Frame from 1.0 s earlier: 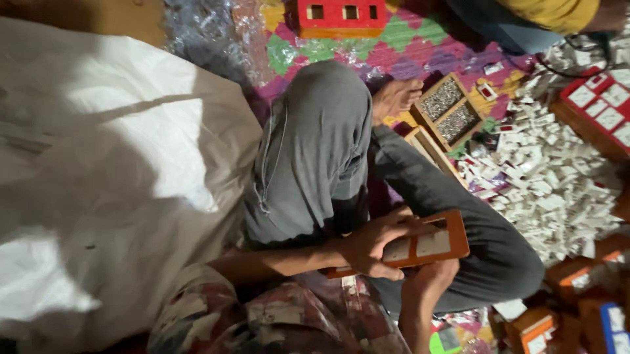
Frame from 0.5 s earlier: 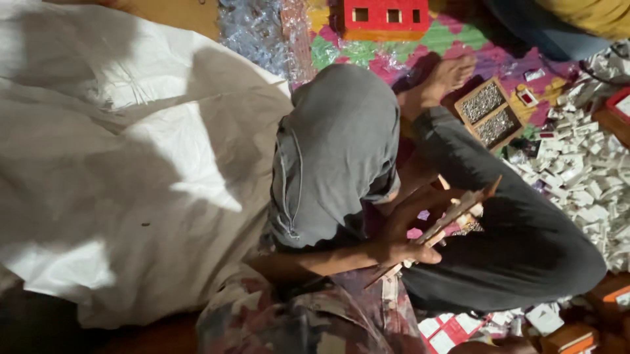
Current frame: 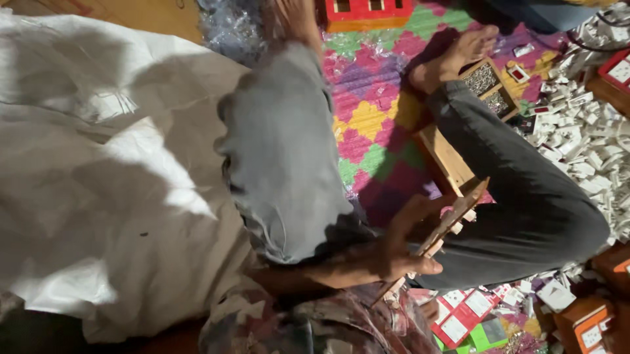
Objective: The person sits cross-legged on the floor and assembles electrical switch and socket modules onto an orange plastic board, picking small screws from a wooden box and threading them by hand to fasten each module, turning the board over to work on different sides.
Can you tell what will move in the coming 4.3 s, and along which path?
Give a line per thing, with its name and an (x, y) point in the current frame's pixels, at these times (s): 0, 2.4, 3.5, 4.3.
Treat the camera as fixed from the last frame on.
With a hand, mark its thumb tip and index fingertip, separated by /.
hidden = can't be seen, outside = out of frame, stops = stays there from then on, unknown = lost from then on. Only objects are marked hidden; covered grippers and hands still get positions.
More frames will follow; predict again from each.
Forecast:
orange switch board with white modules: (435, 239) (312, 168) (367, 156) (369, 161)
left hand: (434, 268)/(447, 202) (307, 161)/(308, 141) (340, 151)/(363, 142) (346, 163)/(370, 149)

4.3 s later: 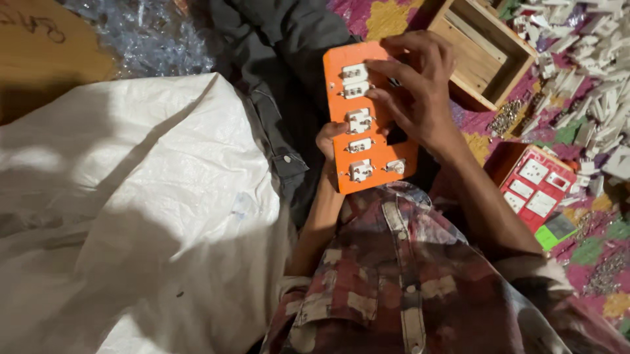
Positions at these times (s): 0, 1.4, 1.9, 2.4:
orange switch board with white modules: (369, 116) (381, 100) stops
left hand: (344, 127)/(364, 97) (357, 99)/(389, 84) (359, 104)/(376, 95) (356, 103)/(383, 85)

